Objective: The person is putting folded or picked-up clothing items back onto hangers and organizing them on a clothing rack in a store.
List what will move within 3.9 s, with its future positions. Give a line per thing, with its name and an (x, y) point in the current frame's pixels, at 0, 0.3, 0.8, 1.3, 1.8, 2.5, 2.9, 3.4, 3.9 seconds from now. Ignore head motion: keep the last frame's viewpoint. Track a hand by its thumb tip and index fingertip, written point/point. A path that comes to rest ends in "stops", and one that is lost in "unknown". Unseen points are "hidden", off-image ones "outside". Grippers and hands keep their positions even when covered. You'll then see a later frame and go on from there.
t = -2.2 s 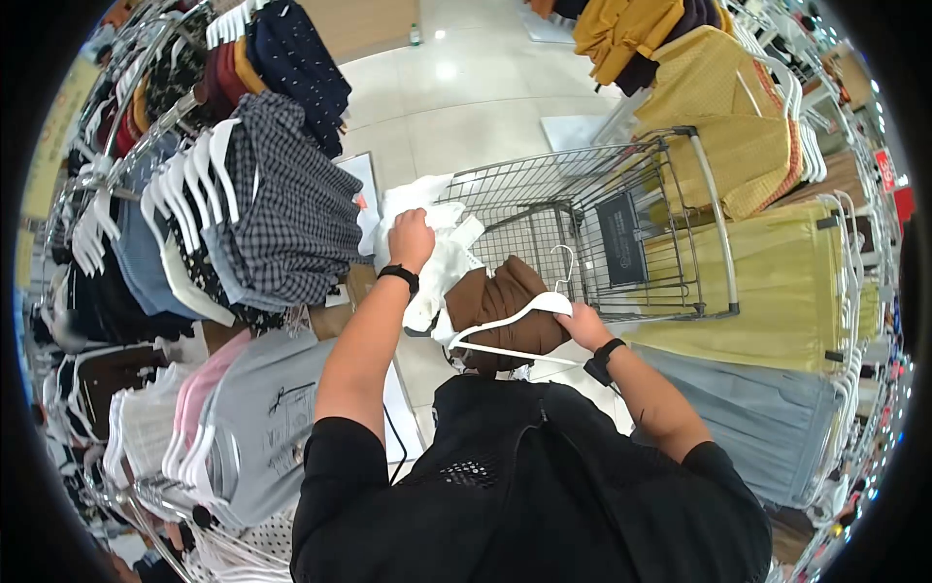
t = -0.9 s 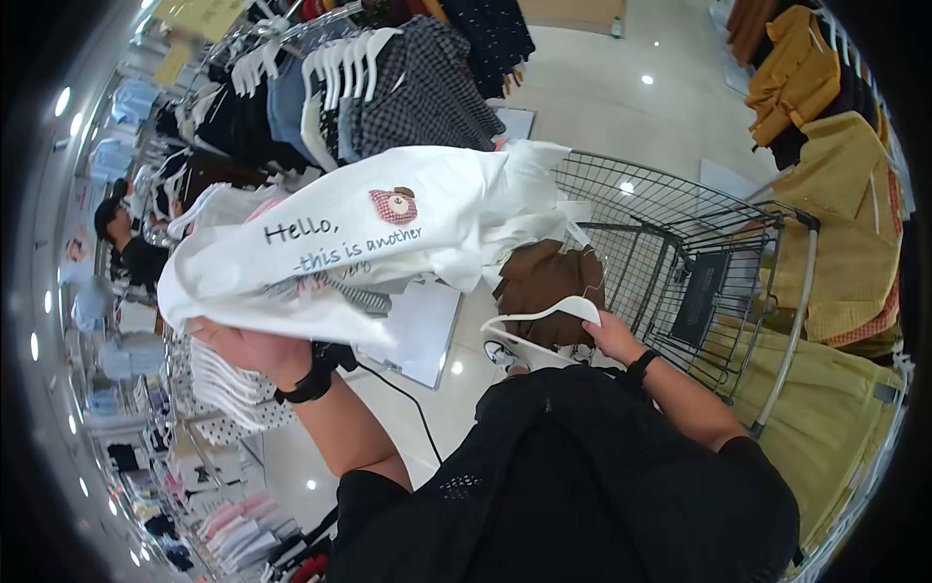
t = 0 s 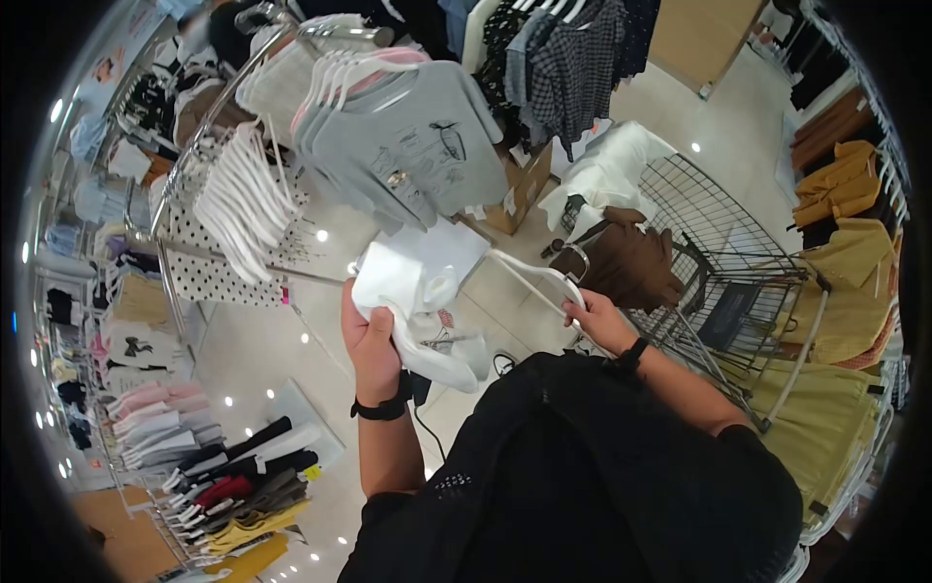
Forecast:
white printed T-shirt: (415, 313) (373, 339) (421, 338) (585, 327) (630, 310) (618, 302) (578, 305) (515, 321) (430, 371)
white hanger: (546, 284) (474, 276) (501, 190) (614, 198) (670, 193) (665, 186) (665, 179) (588, 162) (453, 333)
left hand: (374, 299)/(371, 272) (286, 379)/(287, 337) (295, 388)/(292, 349) (567, 367)/(568, 363) (623, 320)/(631, 328) (601, 340)/(602, 340) (541, 298)/(547, 306) (500, 323)/(498, 335) (330, 411)/(341, 418)
right hand: (567, 303)/(566, 308) (479, 306)/(475, 297) (522, 262)/(518, 259) (632, 275)/(619, 272) (696, 258)/(685, 259) (681, 240)/(671, 236) (670, 229)/(672, 203) (662, 182)/(632, 217) (473, 297)/(476, 316)

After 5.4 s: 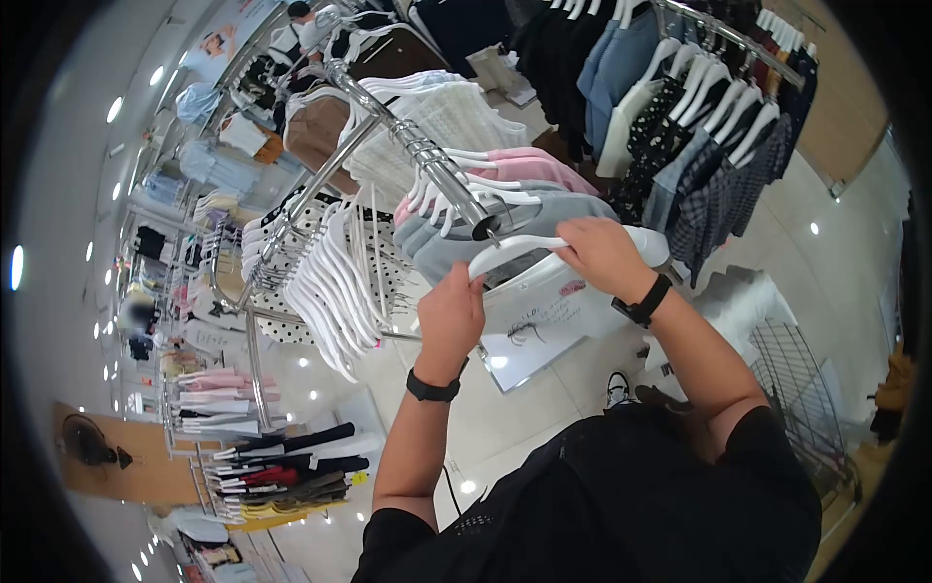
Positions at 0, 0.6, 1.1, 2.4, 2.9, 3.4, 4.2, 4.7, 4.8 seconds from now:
white printed T-shirt: (542, 291) (530, 273) stops
white printed T-shirt: (724, 309) (724, 309) (714, 331) (539, 444) (584, 454) (603, 413) (529, 480) (527, 511) (521, 505)
white hanger: (536, 245) (508, 220) (499, 210) stops
left hand: (479, 273)/(469, 272) (468, 254)/(452, 249) (528, 336)/(523, 320) (570, 541)/(584, 522) (541, 531)/(565, 501) (494, 523)/(524, 472) (405, 567)/(456, 547) (493, 528)/(489, 518) (464, 525)/(465, 517)
right hand: (560, 246)/(570, 241) (599, 261)/(597, 228) (709, 365)/(723, 341) (492, 507)/(498, 496) (597, 538)/(595, 491) (717, 415)/(704, 401) (610, 445)/(593, 435) (497, 533)/(487, 528) (506, 513)/(497, 510)

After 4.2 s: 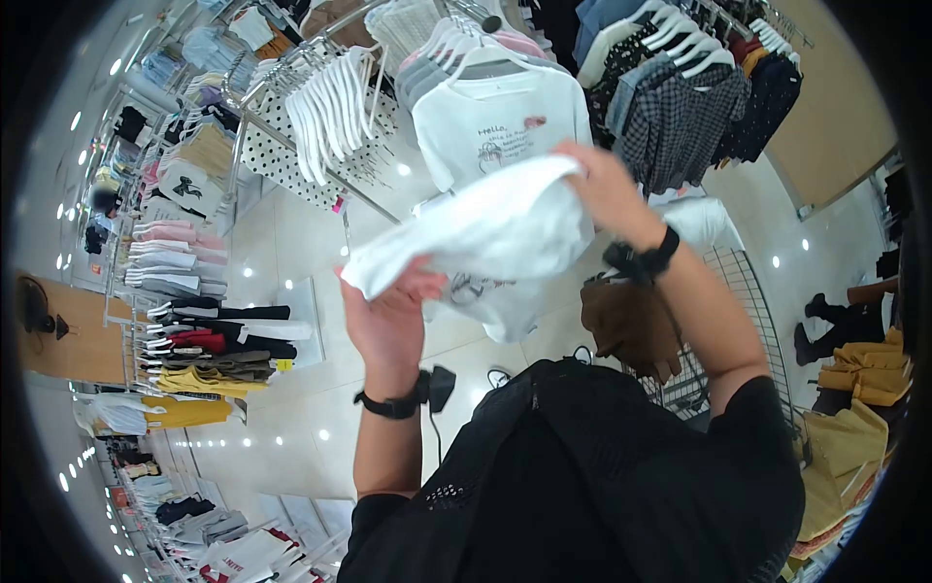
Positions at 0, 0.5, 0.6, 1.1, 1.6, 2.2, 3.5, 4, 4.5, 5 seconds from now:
white printed T-shirt: (481, 240) (406, 341) (394, 338) (335, 325) (330, 314) (369, 256) (346, 207) (316, 283) (323, 351) (342, 325)
white hanger: hidden hidden hidden hidden hidden hidden (379, 65) (396, 45) (371, 30) (395, 47)
left hand: (336, 266)/(403, 241) (429, 326)/(427, 313) (397, 320)/(400, 311) (349, 315)/(349, 308) (348, 334)/(351, 323) (377, 305)/(392, 301) (359, 233)/(370, 233) (343, 292)/(352, 288) (353, 341)/(362, 336) (372, 327)/(381, 321)
right hand: (565, 173)/(551, 158) (436, 310)/(426, 301) (448, 296)/(440, 287) (427, 272)/(427, 262) (395, 273)/(401, 264) (389, 211)/(392, 199) (374, 72)/(381, 76) (397, 59)/(409, 55) (372, 46)/(390, 46) (403, 62)/(417, 63)

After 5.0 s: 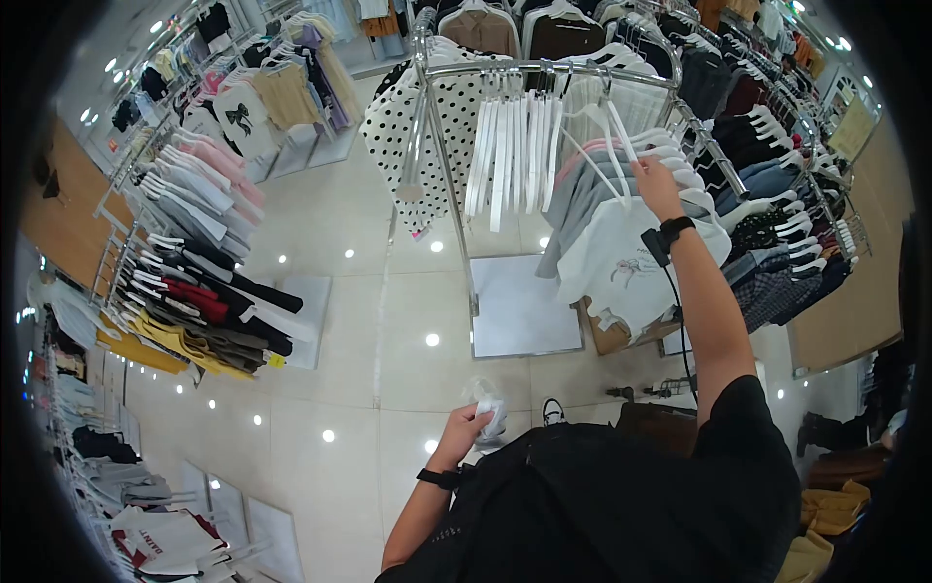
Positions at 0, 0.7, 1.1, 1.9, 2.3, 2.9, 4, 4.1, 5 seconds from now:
white printed T-shirt: (488, 412) (549, 399) (560, 395) (561, 402) (587, 455) (685, 478) (647, 490) (604, 488) (599, 446)
white hanger: (622, 131) (639, 145) stops
white hanger: (594, 143) (599, 131) (625, 148) (692, 343) (627, 423) (698, 474) (683, 481) (625, 467) (617, 438)
left hand: (492, 411)/(499, 406) (539, 407)/(542, 404) (548, 397)/(549, 396) (560, 389)/(562, 389) (582, 430)/(583, 424) (698, 454)/(697, 453) (657, 481)/(655, 479) (597, 466)/(591, 466) (575, 445)/(566, 437)
right hand: (634, 158)/(637, 164) (599, 163)/(604, 156) (628, 211)/(628, 203) (723, 332)/(700, 348) (694, 380)/(667, 401) (723, 459)/(703, 468) (702, 435)/(682, 451) (673, 436)/(654, 450) (621, 440)/(630, 422)

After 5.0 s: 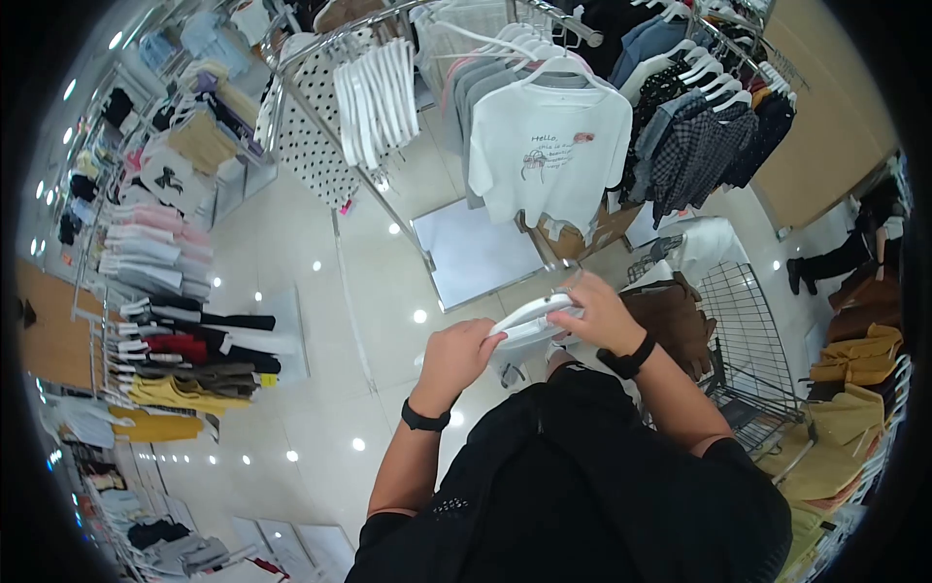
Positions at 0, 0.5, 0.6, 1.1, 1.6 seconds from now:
white printed T-shirt: (532, 329) (591, 183) (598, 150) (574, 116) (571, 119)
white hanger: (536, 309) (592, 132) (595, 104) (569, 98) (567, 99)
left hand: (504, 334)/(492, 329) (557, 142)/(550, 137) (565, 112)/(560, 107) (543, 106)/(536, 100) (536, 108)/(526, 104)
right hand: (552, 315)/(558, 295) (635, 156)/(640, 150) (639, 129)/(643, 124) (602, 109)/(602, 101) (607, 113)/(606, 104)

